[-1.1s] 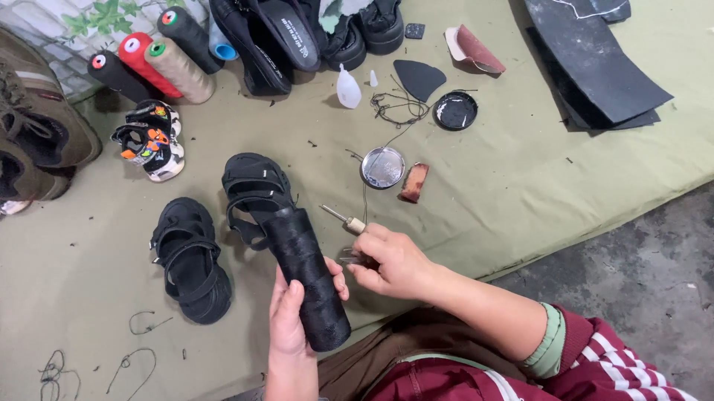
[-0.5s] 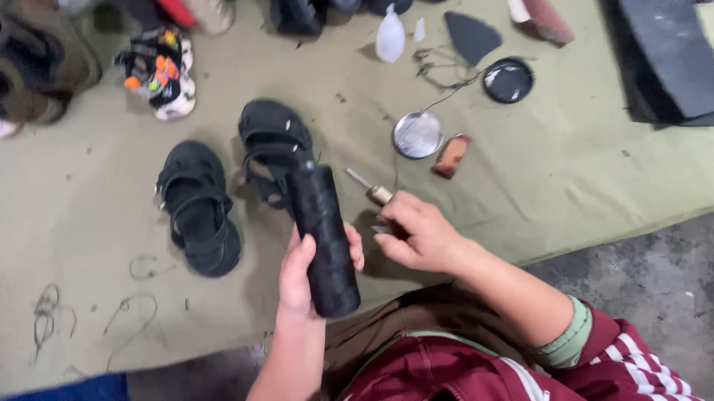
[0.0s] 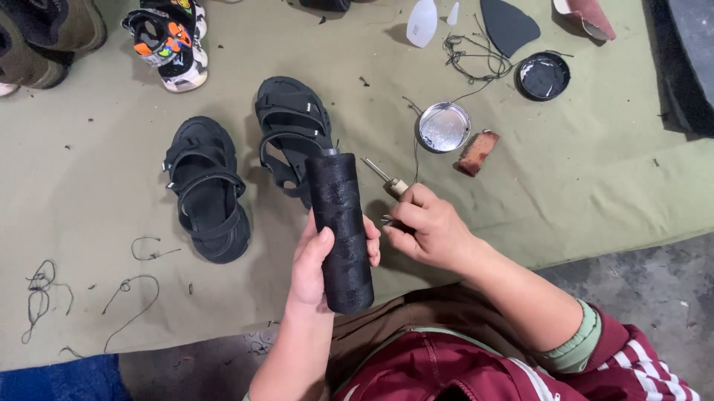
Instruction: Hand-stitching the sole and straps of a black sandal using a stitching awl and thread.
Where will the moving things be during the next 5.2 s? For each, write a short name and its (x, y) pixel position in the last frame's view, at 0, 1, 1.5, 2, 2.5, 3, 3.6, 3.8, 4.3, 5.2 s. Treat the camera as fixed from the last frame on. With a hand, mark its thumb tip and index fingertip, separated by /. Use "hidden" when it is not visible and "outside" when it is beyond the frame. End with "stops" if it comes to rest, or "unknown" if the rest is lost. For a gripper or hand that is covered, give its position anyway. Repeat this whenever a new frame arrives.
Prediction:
black thread spool: (340, 232) (421, 205) outside (541, 15) stops
red thread snips: (393, 222) (536, 117) (596, 73) (575, 16) (577, 109) (587, 133) stops
strand of black thread: (416, 165) (416, 165) (416, 165) (416, 165) (416, 165) (417, 201) (414, 212) (419, 213) (431, 212) (428, 208)
left hand: (331, 230)/(349, 207) (387, 274)/(347, 209) (393, 240)/(384, 220) (395, 233)/(389, 216) (404, 203)/(394, 207) (400, 201)/(404, 199) (404, 236)/(407, 242) (404, 242)/(402, 246) (414, 252)/(410, 251) (410, 260)/(411, 251)
right hand: (387, 227)/(390, 220) (443, 274)/(439, 223) (557, 14)/(594, 23) (555, 17)/(579, 2) (558, 111)/(576, 92) (428, 215)/(426, 214) (415, 246)/(414, 241) (424, 240)/(426, 238) (424, 242)/(435, 237) (433, 240)/(428, 241)

